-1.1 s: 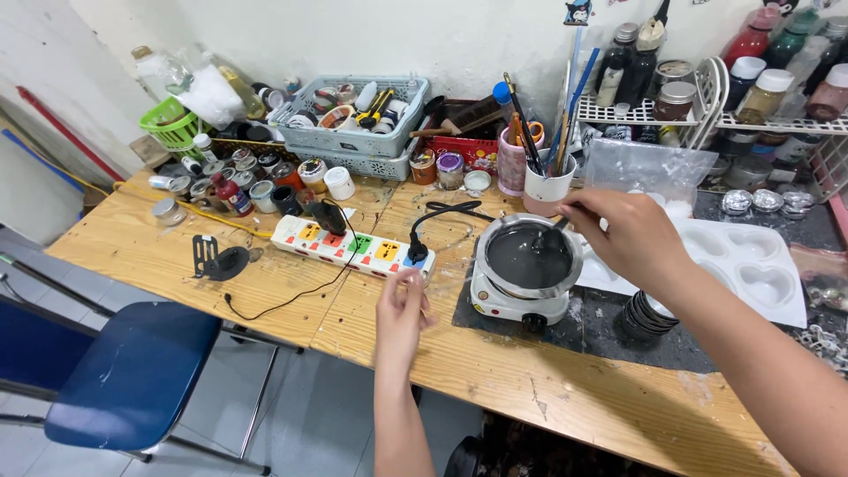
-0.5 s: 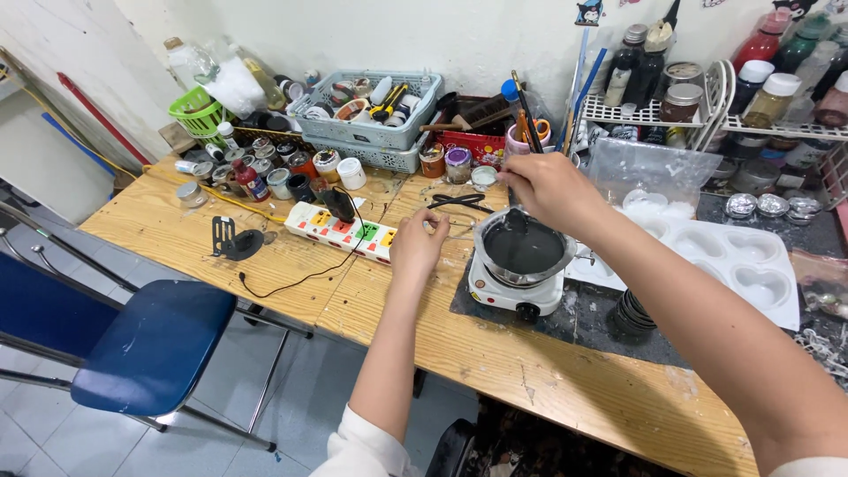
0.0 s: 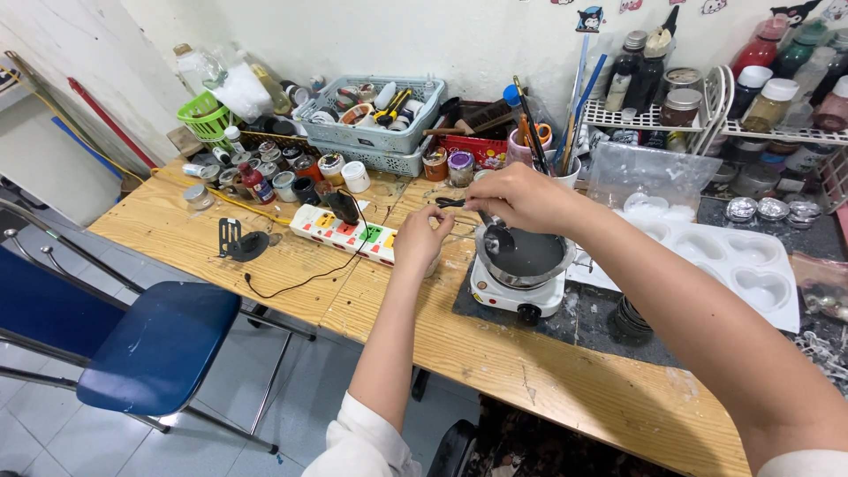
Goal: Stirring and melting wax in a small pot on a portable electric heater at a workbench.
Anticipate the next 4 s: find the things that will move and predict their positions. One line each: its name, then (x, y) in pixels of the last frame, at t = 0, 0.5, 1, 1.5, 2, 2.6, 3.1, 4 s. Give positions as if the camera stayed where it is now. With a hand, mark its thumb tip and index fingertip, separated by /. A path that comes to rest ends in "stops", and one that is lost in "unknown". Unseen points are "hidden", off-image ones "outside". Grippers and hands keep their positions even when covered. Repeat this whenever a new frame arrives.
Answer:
small metal pot with wire handle: (525, 252) (520, 252) (524, 243) (527, 248) (527, 243) (527, 246) (526, 244) (523, 199)
dark stirring spoon: (494, 235) (512, 262) (505, 243) (499, 226) (543, 233) (507, 228) (515, 247) (549, 185)
left hand: (454, 216)/(441, 222) (453, 213)/(440, 222) (452, 217)/(440, 227) (453, 220)/(439, 227) (455, 219)/(442, 230) (454, 219)/(441, 229) (451, 217)/(439, 226) (498, 272)/(476, 273)
right hand: (475, 208)/(471, 202) (510, 249)/(504, 245) (544, 184)/(561, 194) (484, 201)/(485, 197) (537, 213)/(543, 213) (482, 179)/(492, 179) (507, 232)/(500, 234) (554, 161)/(565, 167)

